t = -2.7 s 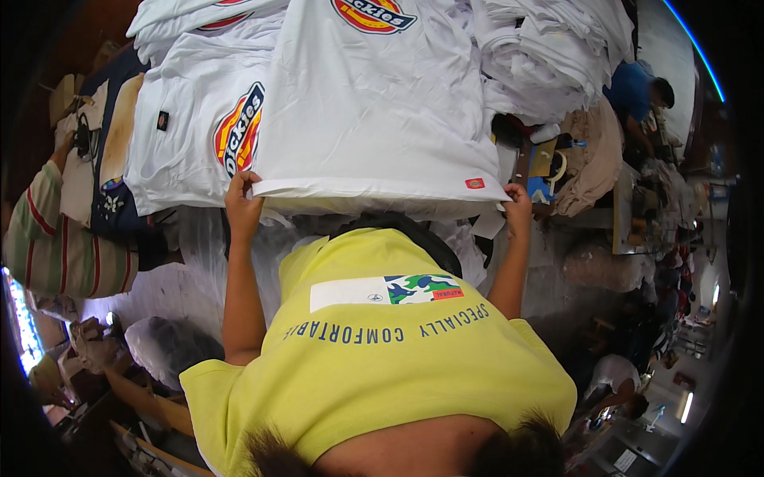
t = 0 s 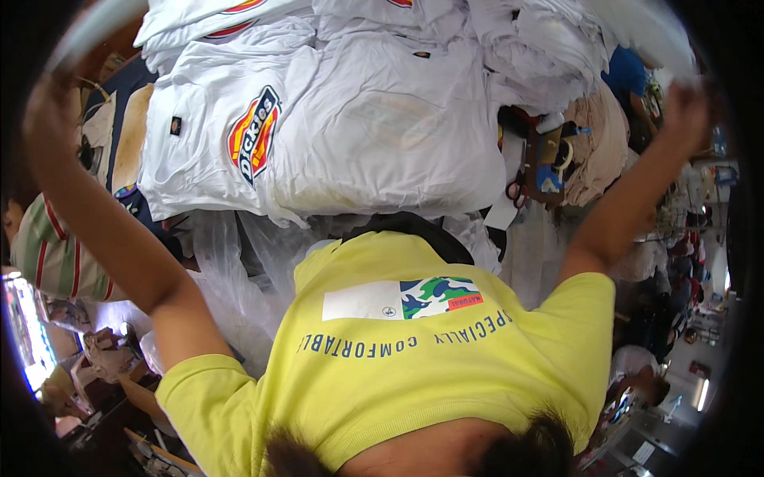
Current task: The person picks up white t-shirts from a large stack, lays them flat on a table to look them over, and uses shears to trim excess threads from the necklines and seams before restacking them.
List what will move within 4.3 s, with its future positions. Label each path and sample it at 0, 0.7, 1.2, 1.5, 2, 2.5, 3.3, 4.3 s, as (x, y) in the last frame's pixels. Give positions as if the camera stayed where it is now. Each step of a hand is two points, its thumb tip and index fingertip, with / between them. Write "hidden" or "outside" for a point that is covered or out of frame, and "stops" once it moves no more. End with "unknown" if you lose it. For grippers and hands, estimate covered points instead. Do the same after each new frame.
white Dickies t-shirt: (101, 26) (365, 117) (370, 117) (381, 116) (388, 114) (376, 121) (378, 147) (381, 160)
right hand: (690, 80)/(681, 70) (525, 186)/(521, 179) (511, 186)/(519, 178) (505, 195)/(518, 175) (527, 175)/(518, 167) (503, 194)/(502, 185) (471, 218)/(469, 221) (480, 136)/(475, 144)

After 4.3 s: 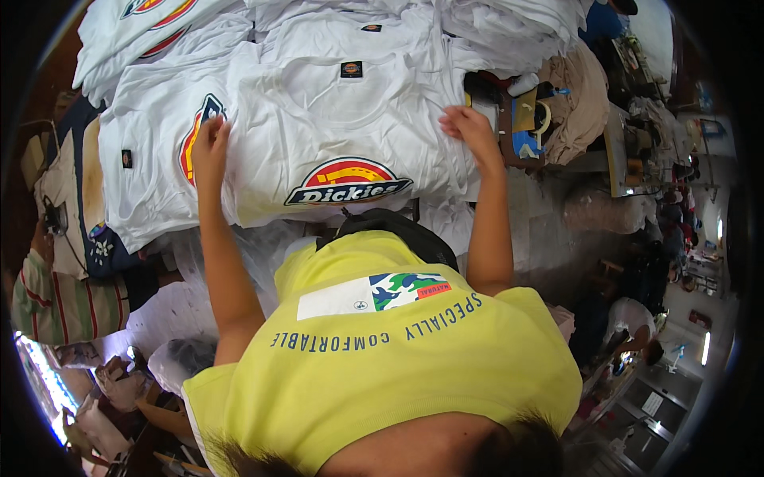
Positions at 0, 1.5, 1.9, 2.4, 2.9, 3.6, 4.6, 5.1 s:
white Dickies t-shirt: (346, 149) (333, 201) (345, 211) (338, 152) (336, 149) (346, 153) stops
left hand: (226, 124)/(220, 118) (177, 215)/(203, 191) (180, 248)/(200, 219) (228, 65)/(246, 66) (246, 81)/(250, 88) (239, 96)/(222, 88) (429, 246)/(437, 215) (435, 238)/(441, 213)
right hand: (451, 113)/(447, 120) (489, 161)/(467, 162) (511, 209)/(487, 198) (463, 81)/(442, 79) (415, 217)/(411, 213) (417, 238)/(409, 230) (450, 238)/(455, 228) (466, 223)/(473, 220)

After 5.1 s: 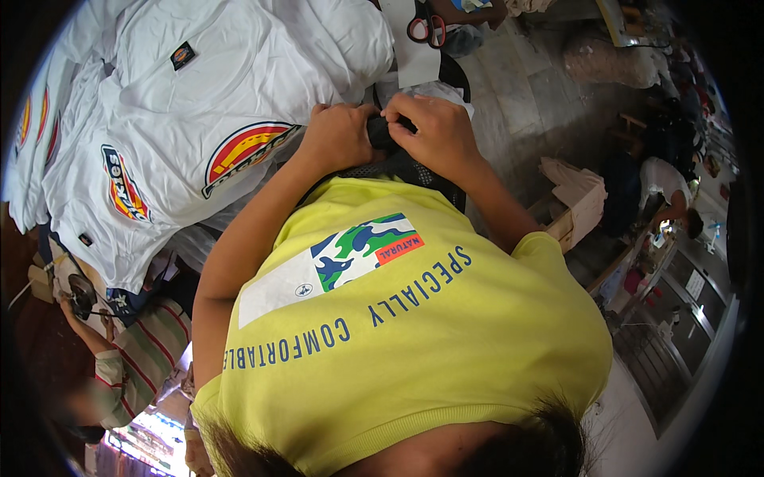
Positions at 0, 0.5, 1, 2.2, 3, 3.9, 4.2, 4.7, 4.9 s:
white Dickies t-shirt: (227, 116) (227, 116) (227, 116) (227, 116) (227, 116) (235, 190) (199, 127) (230, 88) (230, 88)
left hand: (374, 150)/(372, 116) (367, 145)/(372, 108) (369, 143)/(379, 106) (388, 141)/(393, 104) (149, 145)/(142, 132) (135, 310)/(133, 274) (60, 192)/(63, 175) (114, 173)/(123, 159) (173, 222)/(172, 218)
right hand: (395, 123)/(401, 116) (402, 113)/(407, 101) (413, 113)/(419, 104) (427, 116)/(438, 103) outside/(318, 8) (491, 65)/(461, 40) outside outside (372, 81)/(371, 72)

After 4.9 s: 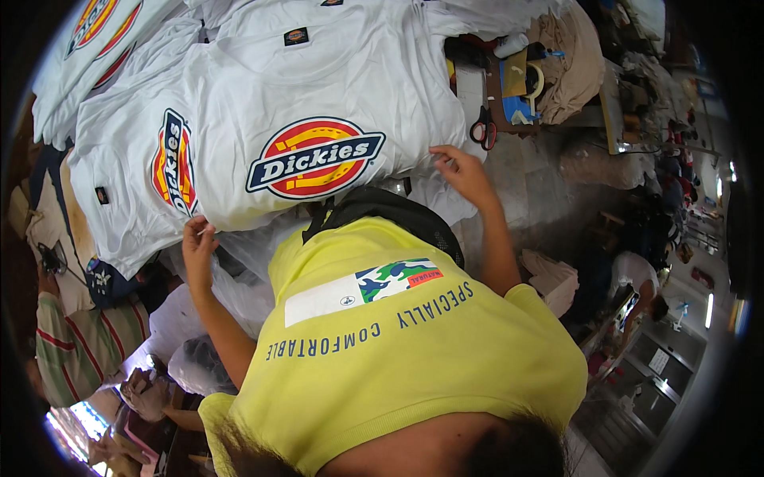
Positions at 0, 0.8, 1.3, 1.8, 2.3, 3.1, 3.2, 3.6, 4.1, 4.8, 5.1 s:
white Dickies t-shirt: (313, 122) (308, 124) (313, 124) (314, 124) (319, 132) (320, 141) (320, 141) (321, 143) (331, 214) (319, 127) (318, 122)
left hand: (209, 222)/(207, 218) (214, 216)/(205, 219) (213, 216)/(210, 218) (239, 214)/(226, 207) (222, 234)/(206, 228) (185, 181)/(182, 182) (184, 147)/(184, 143) (196, 115)/(216, 109) (141, 285)/(159, 250) (182, 81)/(201, 87) (272, 132)/(264, 105)
right hand: (438, 164)/(437, 156) (412, 180)/(417, 169) (430, 183)/(430, 171) (445, 167)/(443, 150) (463, 155)/(467, 144) (460, 105)/(458, 103) (439, 67)/(435, 65) (396, 43)/(386, 56) (568, 136)/(525, 107) (407, 15)/(400, 24) (352, 119)/(339, 90)

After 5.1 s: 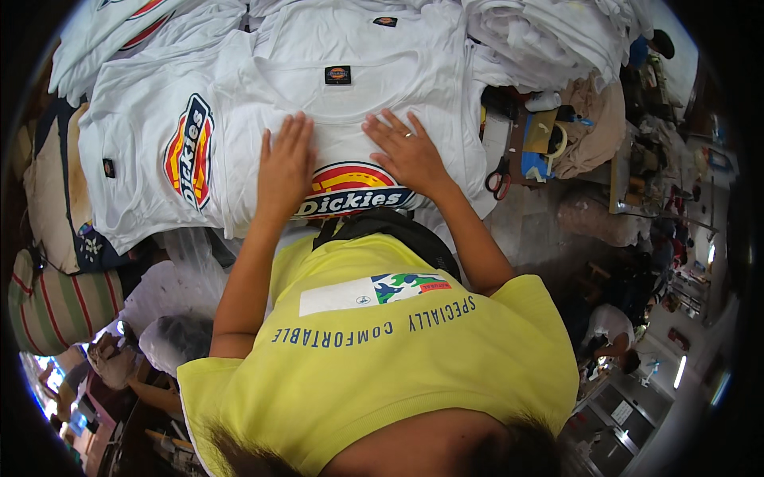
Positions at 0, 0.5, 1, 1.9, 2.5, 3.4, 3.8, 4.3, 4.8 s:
white Dickies t-shirt: (346, 143) (346, 143) (347, 141) (375, 145) (381, 153) (362, 154) (357, 153) (364, 142) (339, 149)
left hand: (301, 146)/(299, 116) (267, 76)/(249, 59) (260, 50)/(245, 57) (433, 43)/(420, 32) (438, 38)/(420, 34) (330, 72)/(349, 70) (337, 87)/(347, 68) (385, 61)/(398, 44) (243, 154)/(236, 142)
right hand: (382, 149)/(376, 118) (412, 65)/(417, 41) (411, 37)/(420, 38) (457, 215)/(463, 205) (464, 221)/(465, 222) (437, 230)/(441, 225) (438, 227)/(443, 223) (455, 218)/(460, 214) (431, 134)/(432, 126)

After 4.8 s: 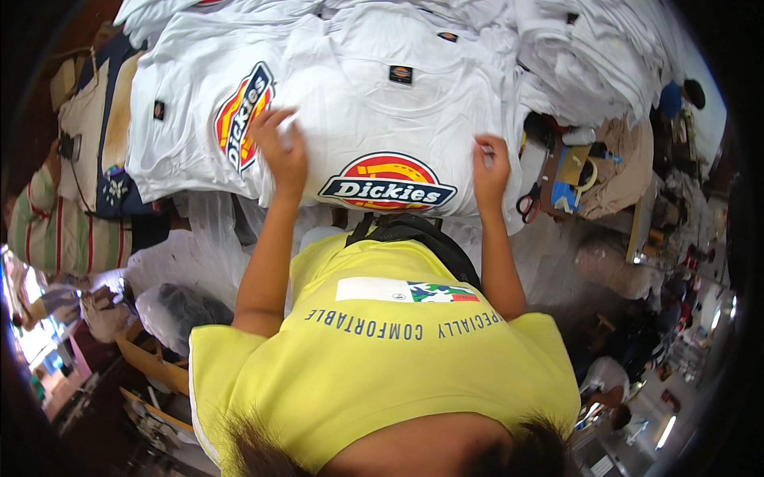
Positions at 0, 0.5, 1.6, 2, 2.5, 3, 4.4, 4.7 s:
white Dickies t-shirt: (392, 141) (368, 134) (372, 140) (372, 141) (365, 139) (398, 141) stops
left hand: (299, 125)/(296, 112) (275, 204)/(269, 201) (312, 231)/(314, 220) (313, 229)/(308, 224) (274, 203)/(268, 202) (302, 162)/(289, 155) (299, 154)/(281, 147) (299, 156)/(282, 147)
right hand: (476, 146)/(478, 139) (299, 58)/(308, 46) (405, 72)/(397, 69) (403, 71)/(395, 68) (330, 50)/(330, 32) (568, 165)/(572, 160) (573, 203)/(571, 201) (571, 204)/(570, 205)

